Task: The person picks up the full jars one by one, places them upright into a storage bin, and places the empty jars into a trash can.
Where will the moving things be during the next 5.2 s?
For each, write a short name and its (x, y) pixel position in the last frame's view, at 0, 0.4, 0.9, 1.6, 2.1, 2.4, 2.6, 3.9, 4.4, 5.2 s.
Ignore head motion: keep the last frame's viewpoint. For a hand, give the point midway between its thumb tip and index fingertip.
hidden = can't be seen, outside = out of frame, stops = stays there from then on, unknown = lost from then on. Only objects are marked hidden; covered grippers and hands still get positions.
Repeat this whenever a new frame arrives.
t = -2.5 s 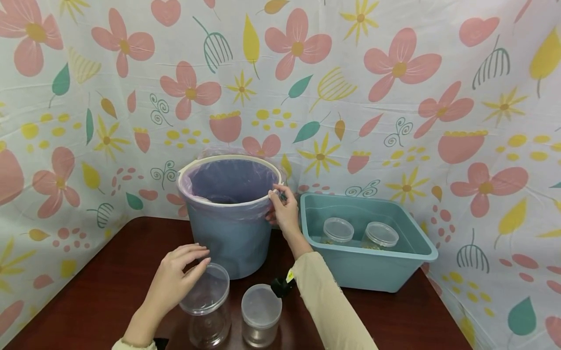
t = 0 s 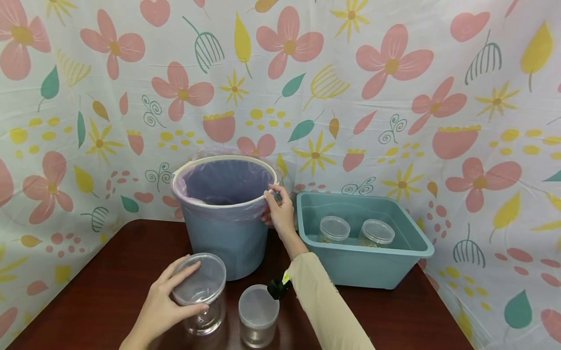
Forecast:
large clear plastic jar with lid: (201, 293) (198, 278) (190, 268) (183, 237) (182, 209) (184, 196) (185, 183) (219, 181) (232, 197) (232, 197)
left hand: (213, 284) (210, 273) (201, 258) (190, 223) (187, 195) (182, 179) (181, 170) (222, 178) (225, 190) (224, 211)

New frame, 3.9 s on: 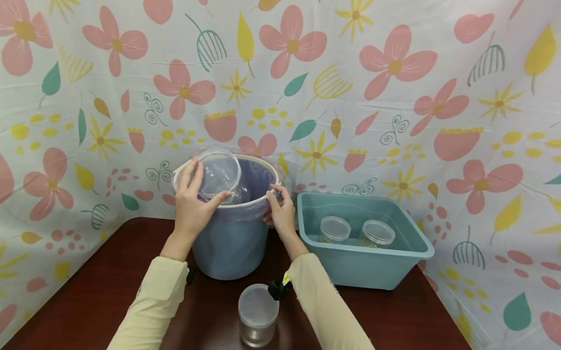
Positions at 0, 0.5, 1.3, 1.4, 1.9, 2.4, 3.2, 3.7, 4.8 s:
large clear plastic jar with lid: (221, 180) (234, 196) stops
left hand: (224, 177) (226, 189) (225, 211) (225, 215) (231, 237) (247, 261) (262, 288) (268, 303) (266, 305)

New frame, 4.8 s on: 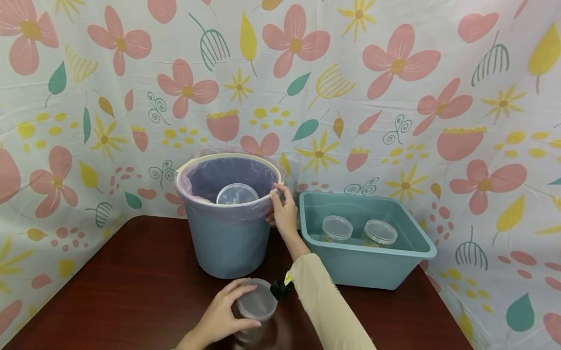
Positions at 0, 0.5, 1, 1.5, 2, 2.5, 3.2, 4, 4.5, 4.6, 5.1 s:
small clear plastic jar with frosted lid: (254, 310) (250, 305) (248, 298) (236, 277) (226, 252) (217, 217) (220, 171) (234, 181) (215, 168) (213, 165) (212, 173)
left hand: (269, 303) (265, 296) (260, 289) (247, 269) (234, 245) (219, 213) (224, 171) (242, 179) (223, 168) stops

